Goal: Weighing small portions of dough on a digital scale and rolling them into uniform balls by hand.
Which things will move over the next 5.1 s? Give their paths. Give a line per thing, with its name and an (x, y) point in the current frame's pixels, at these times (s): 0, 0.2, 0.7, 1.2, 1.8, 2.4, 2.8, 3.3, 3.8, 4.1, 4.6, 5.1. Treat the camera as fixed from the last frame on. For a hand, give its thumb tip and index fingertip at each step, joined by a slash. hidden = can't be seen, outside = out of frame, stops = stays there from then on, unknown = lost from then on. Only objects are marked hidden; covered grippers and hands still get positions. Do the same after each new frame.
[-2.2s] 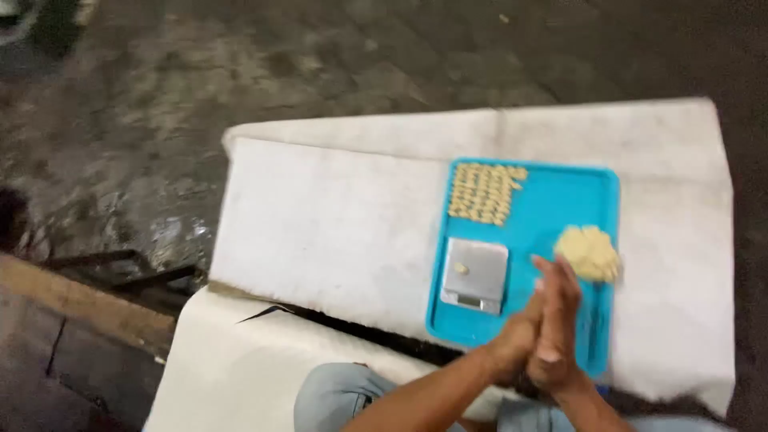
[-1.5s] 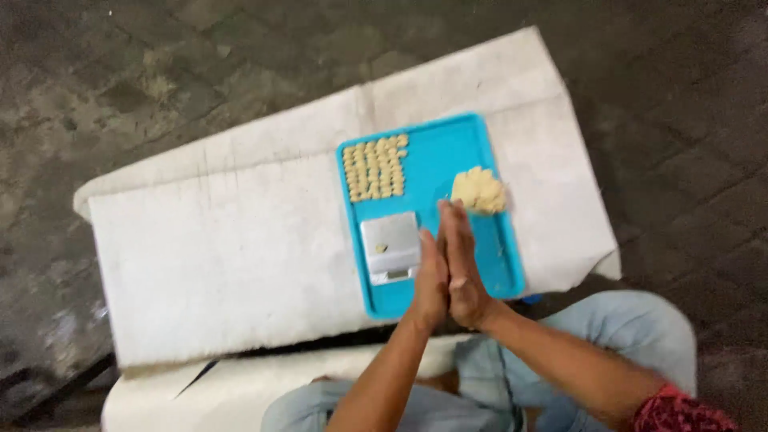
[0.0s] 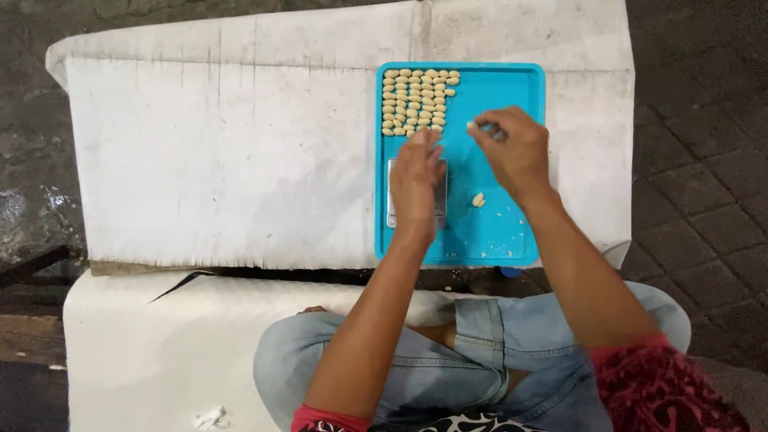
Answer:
small dough ball: (470, 125) (456, 104) (451, 92) (443, 95) stops
small dough ball: hidden hidden hidden hidden hidden hidden hidden hidden (457, 214) (427, 204) (408, 142) (395, 116)
left hand: (417, 134)/(424, 126) (413, 125)/(404, 112) (423, 139)/(407, 128) (401, 190)/(396, 180) (466, 173)/(457, 158) (457, 197)/(490, 198) (479, 195)/(492, 162) (463, 189)/(481, 185) (428, 177)/(483, 172) (414, 170)/(464, 152) (390, 163)/(427, 147) (402, 154)/(427, 144)
right hand: (469, 130)/(477, 122) (460, 104)/(462, 99) (455, 96)/(458, 89) (482, 171)/(487, 169) (474, 188)/(477, 184) (503, 254)/(482, 161) (517, 236)/(496, 156) (498, 257)/(491, 168) (524, 174)/(511, 126) (446, 205)/(456, 185) (456, 128)/(459, 120) (445, 100)/(444, 92)

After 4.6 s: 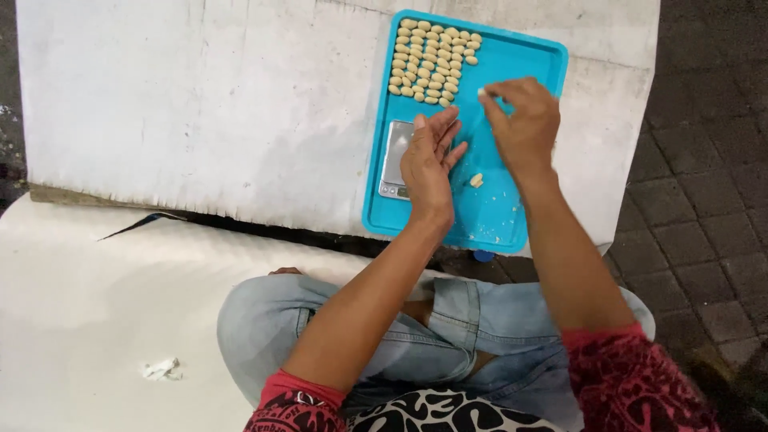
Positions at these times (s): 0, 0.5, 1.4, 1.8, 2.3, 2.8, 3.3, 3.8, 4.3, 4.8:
small dough ball: (482, 92) (467, 63) (494, 49) stops
small dough ball: (476, 180) (476, 180) (490, 181) (500, 173) (501, 168) (466, 162) (431, 155) hidden hidden hidden
small dough scrap: hidden hidden hidden hidden hidden (504, 166) (483, 174) (473, 174) (484, 146) (484, 146)
left hand: (415, 119)/(452, 110) (430, 112)/(455, 108) (487, 179)/(484, 179) (499, 170)/(495, 168) (495, 167)/(492, 164) (468, 158)/(471, 153) (416, 144)/(432, 126) (427, 156)/(428, 146) (499, 190)/(483, 166) (541, 205)/(539, 173)
right hand: (484, 98)/(489, 90) (478, 64)/(479, 55) (496, 183)/(497, 173) (494, 184)/(505, 166) (500, 175)/(510, 166) (504, 170)/(515, 164) (496, 176)/(489, 165) (482, 174)/(484, 165) (494, 184)/(485, 182) (596, 178)/(569, 127)

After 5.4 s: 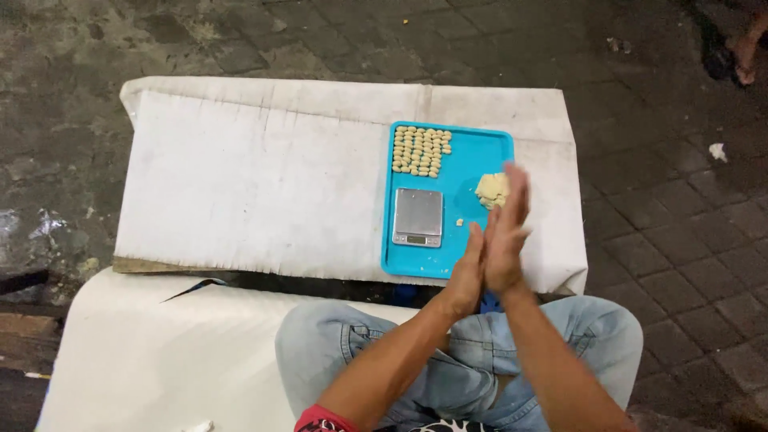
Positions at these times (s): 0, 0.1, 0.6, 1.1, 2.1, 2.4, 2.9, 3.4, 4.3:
small dough ball: hidden hidden (477, 253) (461, 227) (444, 152) stops
left hand: (476, 219)/(502, 219) (467, 216)/(499, 218) (446, 215)/(498, 216) (426, 192)/(469, 182) (391, 178)/(420, 170) (394, 179)/(411, 170) (404, 182)/(415, 174) (412, 179)/(421, 174) (418, 180)/(429, 176)
right hand: (522, 235)/(516, 169) (513, 234)/(513, 173) (478, 223)/(521, 183) (460, 237)/(467, 227) (453, 157)/(452, 153) (466, 204)/(464, 193) (462, 230)/(461, 226) (509, 209)/(518, 203) (514, 213)/(515, 207)

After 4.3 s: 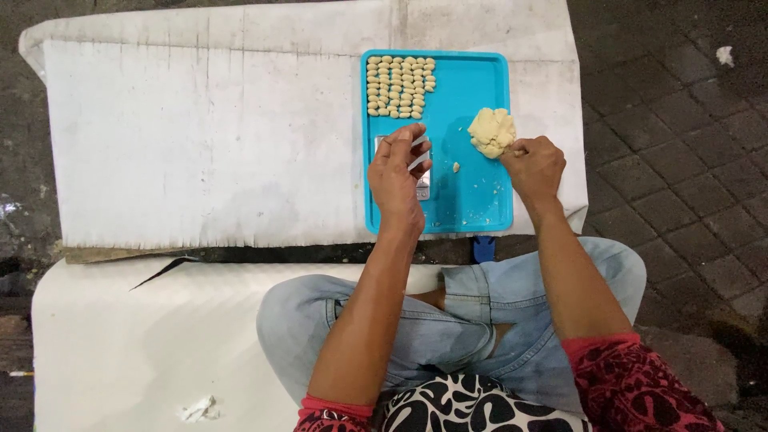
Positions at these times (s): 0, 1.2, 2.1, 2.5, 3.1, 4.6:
small dough scrap: (456, 167) (467, 184) hidden hidden hidden hidden
left hand: (402, 133)/(416, 126) (441, 187)/(441, 177) (459, 272)/(455, 268) (453, 264)/(446, 256) (462, 297)/(463, 295) (534, 357)/(566, 313)
right hand: (515, 154)/(517, 147) (461, 181)/(462, 176) (465, 288)/(468, 276) (465, 291)/(465, 285) (460, 329)/(471, 312) outside/(682, 334)

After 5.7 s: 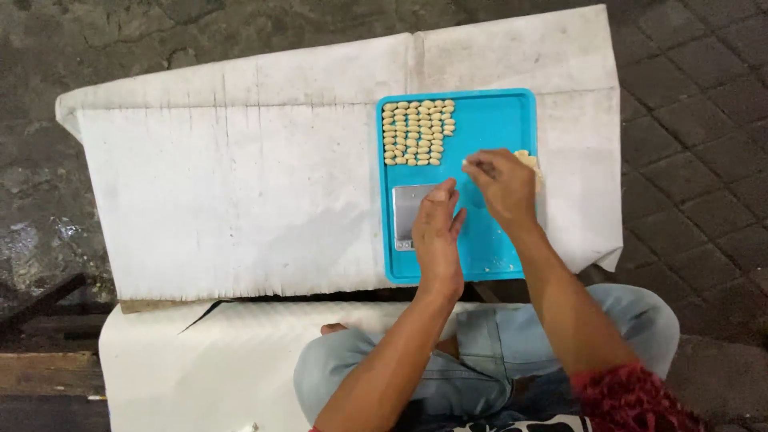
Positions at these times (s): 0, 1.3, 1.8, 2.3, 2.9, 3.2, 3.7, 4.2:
large lump of dough: (527, 164) (464, 179) (481, 192) (498, 205) (491, 229) (490, 234) (506, 229) (507, 228)
left hand: (440, 190)/(450, 178) (462, 209)/(454, 178) unknown

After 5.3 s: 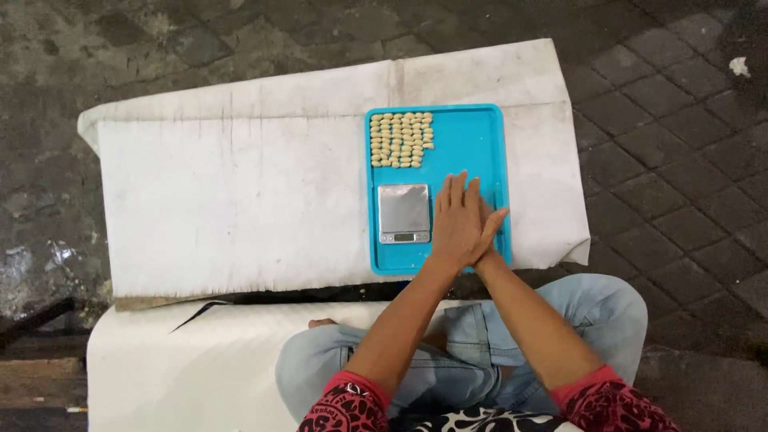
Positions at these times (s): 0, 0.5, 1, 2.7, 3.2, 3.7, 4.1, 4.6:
large lump of dough: hidden hidden (463, 194) (434, 187) (442, 179) (462, 198) (462, 185) (476, 223)
left hand: (505, 211)/(476, 180) (497, 178)/(475, 157) (479, 204)/(445, 190) (434, 178)/(437, 177) (441, 180)/(424, 137) (468, 194)/(461, 192) (469, 183)/(456, 173) (459, 189)/(466, 205)
right hand: (484, 198)/(470, 211) (487, 188)/(467, 196) (479, 165)/(466, 180) unknown

